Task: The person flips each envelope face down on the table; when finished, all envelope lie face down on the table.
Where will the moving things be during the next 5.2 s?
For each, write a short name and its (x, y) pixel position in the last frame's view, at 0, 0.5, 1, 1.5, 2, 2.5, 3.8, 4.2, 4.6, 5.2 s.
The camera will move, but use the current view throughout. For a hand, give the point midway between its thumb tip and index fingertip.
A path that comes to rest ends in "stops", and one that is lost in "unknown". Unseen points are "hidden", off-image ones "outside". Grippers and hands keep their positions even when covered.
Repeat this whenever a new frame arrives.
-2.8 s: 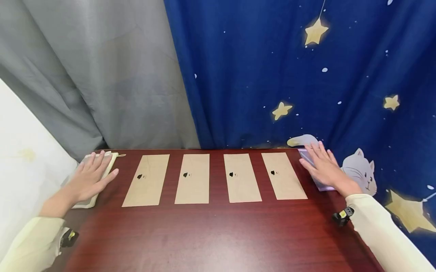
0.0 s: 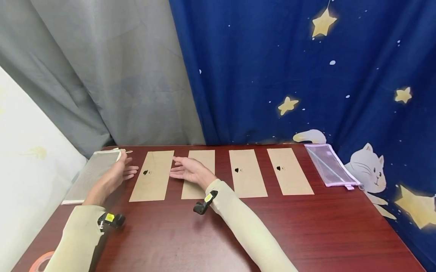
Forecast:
brown envelope with heart seal: (152, 175) (149, 176) (150, 176) (155, 171) (156, 163) (157, 162) (158, 162) (157, 157) (155, 154) (154, 159)
left hand: (122, 155) (123, 154) (123, 155) (130, 154) (139, 156) (138, 155) (140, 151) (142, 149) (145, 146) (145, 143)
right hand: (169, 161) (166, 162) (166, 164) (166, 163) (169, 158) (170, 158) (148, 171) (142, 172) (147, 170) (152, 168)

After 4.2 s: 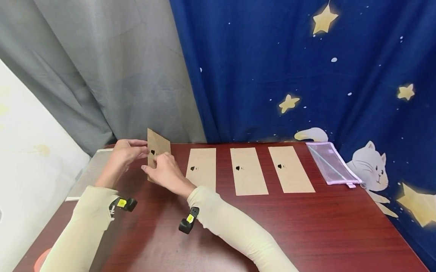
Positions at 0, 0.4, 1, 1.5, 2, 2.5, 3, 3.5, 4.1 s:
brown envelope with heart seal: (158, 155) (156, 152) (155, 156) (157, 157) (155, 157) (151, 160) (155, 164) (157, 173) (156, 174)
left hand: (144, 147) (146, 144) (147, 141) (138, 156) (136, 156) (132, 152) (135, 156) (139, 165) (139, 167)
right hand: (143, 169) (148, 168) (153, 165) (162, 156) (162, 154) (164, 153) (168, 161) (172, 172) (172, 174)

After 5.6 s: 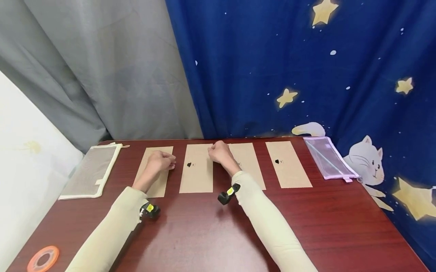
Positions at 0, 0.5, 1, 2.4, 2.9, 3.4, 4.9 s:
brown envelope with heart seal: (198, 168) (198, 168) (198, 167) (195, 153) (194, 153) (196, 150) (191, 143)
left hand: (169, 159) (179, 158) (177, 157) (175, 142) (177, 140) (182, 140) (177, 150)
right hand: (207, 153) (213, 157) (209, 157) (206, 150) (202, 152) (182, 154) (194, 142)

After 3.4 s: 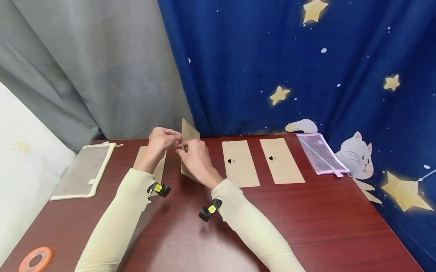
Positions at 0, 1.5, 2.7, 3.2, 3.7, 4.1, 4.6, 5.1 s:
brown envelope with heart seal: (190, 148) (185, 141) (184, 146) (186, 155) (189, 164) stops
left hand: (176, 138) (171, 148) (163, 143) (166, 152) (171, 161) (172, 162) (173, 163) (201, 155)
right hand: (176, 152) (188, 140) (195, 143) (197, 152) (201, 161) (206, 164) (203, 163) (226, 145)

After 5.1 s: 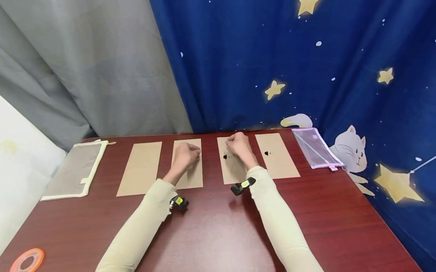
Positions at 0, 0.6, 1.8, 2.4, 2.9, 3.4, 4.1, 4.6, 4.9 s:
brown envelope with heart seal: (235, 160) (235, 160) (234, 145) (230, 144) (225, 139) (222, 131) (222, 137) (229, 138) (231, 143)
left hand: (196, 152) (215, 153) (212, 141) (211, 135) (211, 133) (218, 132) (209, 143) (207, 137) (209, 140)
right hand: (222, 141) (245, 148) (243, 137) (238, 141) (214, 145) (223, 141) (226, 134) (240, 135) (241, 140)

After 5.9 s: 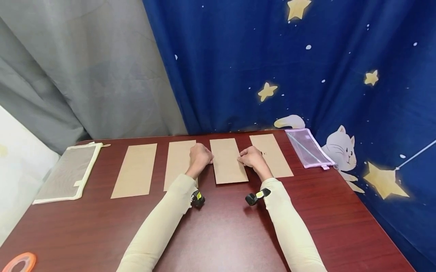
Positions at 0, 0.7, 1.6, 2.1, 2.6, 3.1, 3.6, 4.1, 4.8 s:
brown envelope with heart seal: (270, 156) (270, 156) (270, 156) (270, 156) (270, 155) (271, 156) (273, 153) (273, 145) (270, 147)
left hand: (207, 157) (205, 158) (230, 148) (247, 149) (250, 149) (254, 151) (255, 152) (254, 143) (255, 141)
right hand: (235, 158) (233, 159) (261, 145) (281, 149) (280, 148) (280, 151) (281, 152) (283, 144) (276, 149)

